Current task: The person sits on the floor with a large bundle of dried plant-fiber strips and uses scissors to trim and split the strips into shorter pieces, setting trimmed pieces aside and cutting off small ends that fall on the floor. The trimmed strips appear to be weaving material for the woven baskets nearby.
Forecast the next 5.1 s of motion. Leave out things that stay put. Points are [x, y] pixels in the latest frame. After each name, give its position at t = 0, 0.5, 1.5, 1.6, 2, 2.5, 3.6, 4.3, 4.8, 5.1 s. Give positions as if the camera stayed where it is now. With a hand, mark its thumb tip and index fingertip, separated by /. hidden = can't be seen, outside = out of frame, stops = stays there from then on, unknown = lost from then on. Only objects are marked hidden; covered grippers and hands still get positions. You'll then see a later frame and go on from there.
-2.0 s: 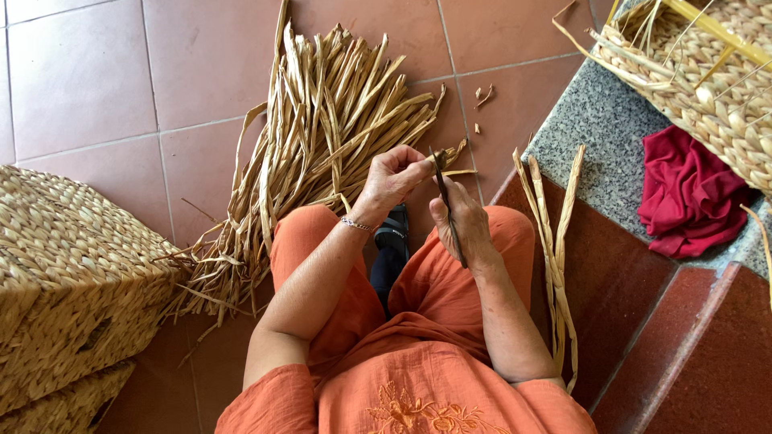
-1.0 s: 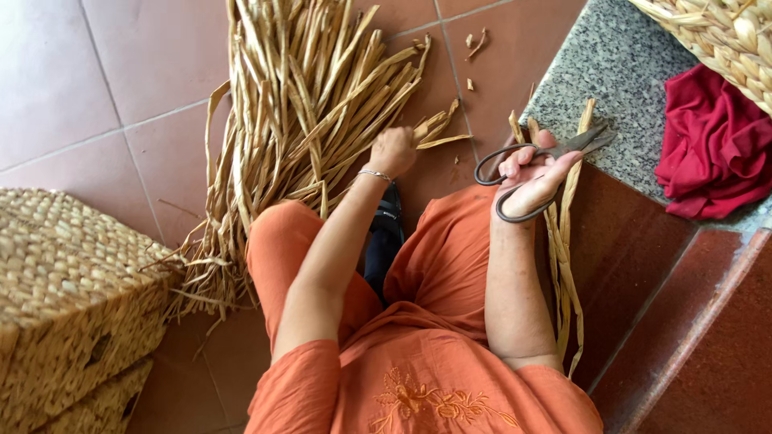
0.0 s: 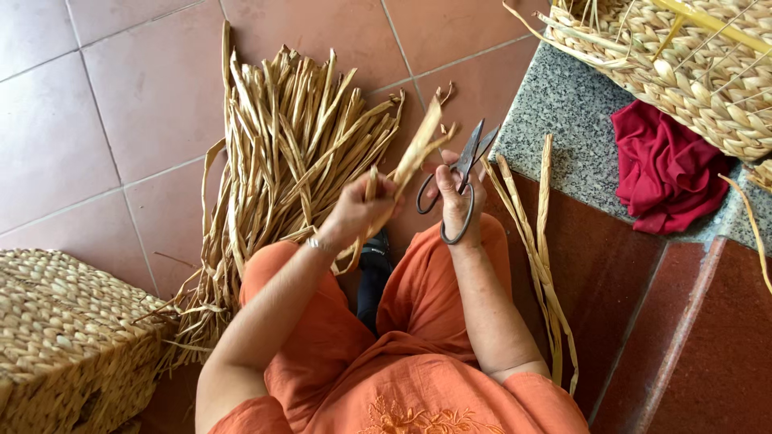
metal scissors: [462, 175] [434, 196] [381, 258] [377, 261] [395, 230] [395, 238] [476, 193] [476, 188] [477, 176] [455, 188]
bunch of dried fiber strips: [388, 183] [387, 211] [349, 211] [345, 215] [331, 216] [348, 214] [299, 199] [372, 202] [401, 198] [380, 213]
left hand: [392, 204]/[393, 193] [399, 226]/[391, 224] [364, 196]/[370, 190] [365, 200]/[370, 196] [345, 191]/[351, 185] [368, 202]/[372, 202] [304, 155]/[305, 153] [386, 200]/[378, 197] [406, 207]/[409, 202] [396, 209]/[395, 192]
right hand: [443, 168]/[445, 156] [405, 196]/[416, 184] [370, 245]/[373, 236] [366, 249]/[369, 240] [386, 238]/[380, 214] [380, 237]/[384, 223] [515, 171]/[461, 174] [503, 167]/[459, 170] [457, 161]/[467, 154] [421, 188]/[425, 185]

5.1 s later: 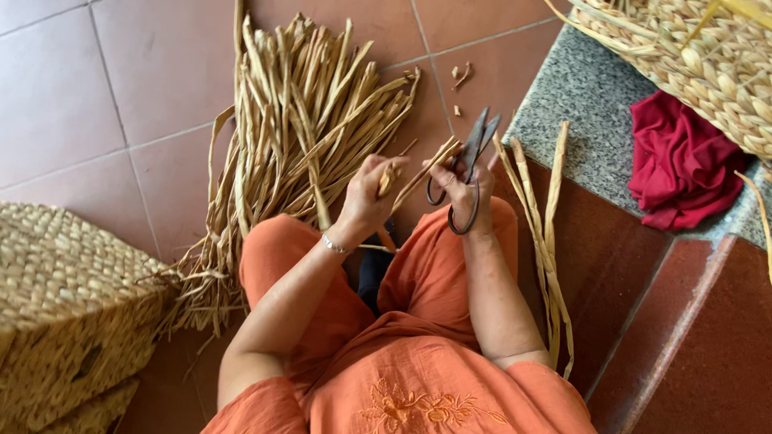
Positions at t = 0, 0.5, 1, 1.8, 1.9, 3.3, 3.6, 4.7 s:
metal scissors: [467, 166] [442, 173] [438, 178] [404, 205] [404, 205] [455, 172] [446, 167] [445, 168]
bunch of dried fiber strips: [390, 187] [373, 180] [365, 189] [357, 188] [358, 188] [292, 154] [312, 158] [377, 197]
left hand: [406, 183]/[406, 167] [393, 169]/[396, 169] [389, 177]/[390, 180] [372, 162]/[375, 162] [373, 163]/[375, 163] [312, 103]/[296, 111] [311, 105]/[311, 116] [398, 195]/[395, 190]
right hand: [433, 163]/[437, 162] [412, 174]/[422, 154] [405, 178]/[417, 154] [381, 204]/[389, 170] [384, 203]/[393, 173] [471, 147]/[439, 159] [454, 146]/[428, 157] [418, 170]/[424, 161]

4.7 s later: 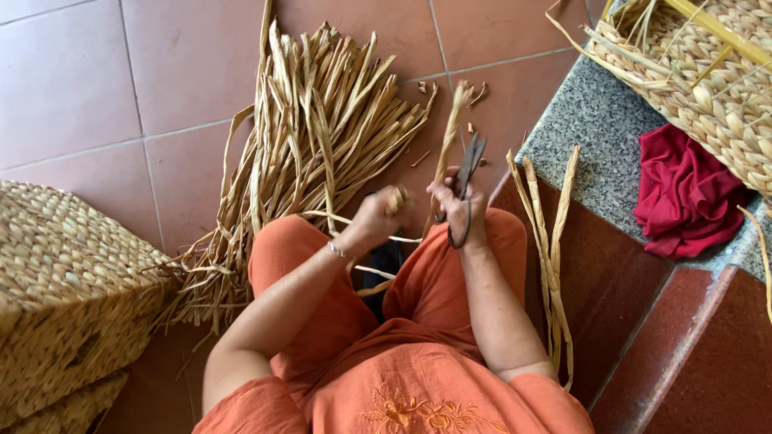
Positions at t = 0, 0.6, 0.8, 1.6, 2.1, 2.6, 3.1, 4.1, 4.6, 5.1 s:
metal scissors: [463, 184] [427, 213] [426, 218] [425, 219] [425, 224] [454, 201] [439, 215] [619, 209] [700, 309] [733, 360]
bunch of dried fiber strips: [394, 207] [372, 189] [380, 195] [381, 202] [381, 203] [390, 204] [410, 203] [490, 199] [541, 221] [527, 214]
left hand: [415, 206]/[412, 202] [392, 163]/[396, 161] [401, 173]/[403, 175] [407, 186]/[405, 195] [409, 188]/[403, 197] [418, 198]/[412, 168] [420, 232]/[424, 161] [446, 238]/[486, 217] [397, 160]/[408, 170] [325, 121]/[341, 115]
right hand: [436, 184]/[443, 176] [412, 210]/[408, 194] [413, 211]/[410, 189] [410, 212]/[412, 213] [415, 215]/[408, 212] [438, 193]/[431, 190] [415, 224]/[418, 189] [597, 186]/[596, 187] [765, 286]/[726, 297] outside/[766, 340]

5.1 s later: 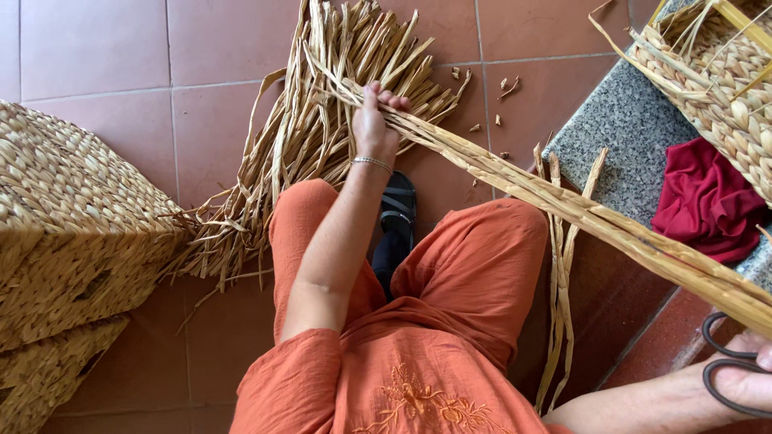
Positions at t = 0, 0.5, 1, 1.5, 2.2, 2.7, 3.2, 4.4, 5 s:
metal scissors: [738, 362] [554, 248] [515, 208] [499, 208] [506, 213] [491, 225] [481, 230] [523, 213] [550, 219]
bunch of dried fiber strips: [555, 199] [407, 264] [418, 230] [423, 241] [431, 242] [433, 239] [431, 242] [439, 243] [429, 246]
left hand: [364, 85]/[380, 82] [383, 82]/[410, 91] [416, 149]/[424, 155] [424, 168]/[429, 174] [428, 182]/[431, 187] [428, 179]/[426, 183] [430, 180]/[422, 185] [424, 197]/[427, 200] [414, 175]/[413, 180]
right hand: outside [525, 248]/[523, 239] [507, 206]/[505, 168] [496, 205]/[484, 182] [506, 205]/[486, 188] [478, 219]/[472, 186] [466, 226]/[464, 197] [564, 218]/[499, 185] [561, 213]/[530, 191]

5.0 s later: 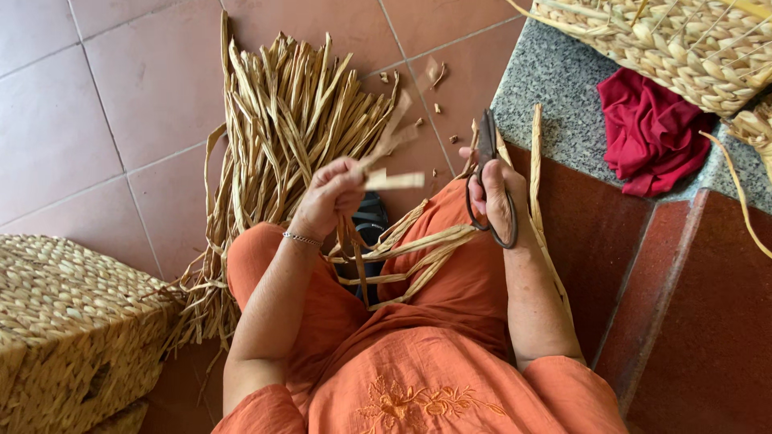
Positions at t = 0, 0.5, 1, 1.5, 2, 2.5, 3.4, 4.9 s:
metal scissors: [489, 175] [440, 192] [676, 197] outside outside [664, 299] [435, 155] [395, 190]
bunch of dried fiber strips: [380, 235] [413, 226] [486, 181] [596, 182] [566, 286] [535, 233] [534, 192] [534, 192]
small bunch of dried fiber strips: hidden hidden hidden hidden hidden hidden [312, 124] [362, 161]
left hand: [355, 174]/[356, 178] [407, 194]/[406, 150] [396, 196]/[384, 193] [488, 79]/[488, 76] [528, 201]/[530, 197] [531, 209]/[552, 197] [336, 151]/[321, 140] [373, 150]/[371, 146]
right hand: [492, 165]/[466, 155] [413, 190]/[418, 178] [660, 155]/[640, 168] outside outside [668, 276]/[667, 254] [425, 139]/[415, 149] [375, 193]/[372, 185]

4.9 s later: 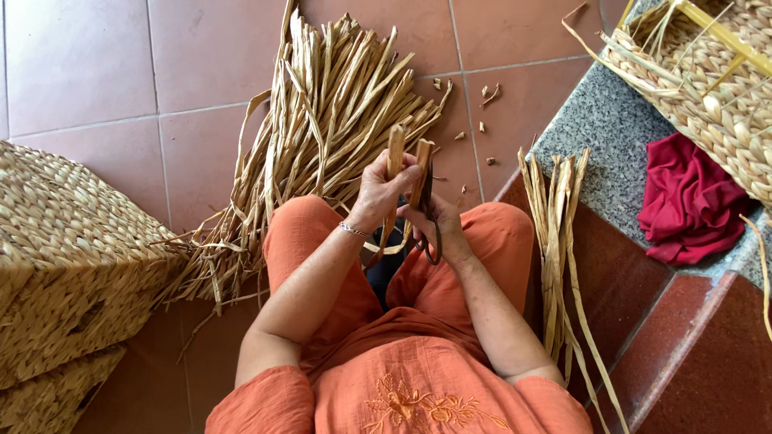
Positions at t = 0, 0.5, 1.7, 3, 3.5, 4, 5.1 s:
metal scissors: [427, 211] [431, 211] [451, 207] [436, 216] [452, 205] [476, 192] [487, 185]
small bunch of dried fiber strips: [402, 175] [386, 183] [408, 178] [398, 182] [399, 195] [357, 160] [420, 222]
left hand: [416, 167]/[414, 162] [406, 168]/[411, 167] [422, 188]/[411, 164] [415, 178]/[414, 187] [415, 175]/[417, 185] [372, 130]/[371, 137] [419, 234]/[428, 222]
right hand: [406, 209]/[404, 200] [418, 206]/[421, 178] [433, 200]/[434, 194] [427, 204]/[422, 207] [461, 191]/[433, 201] [503, 166]/[459, 181] [471, 163]/[476, 162]

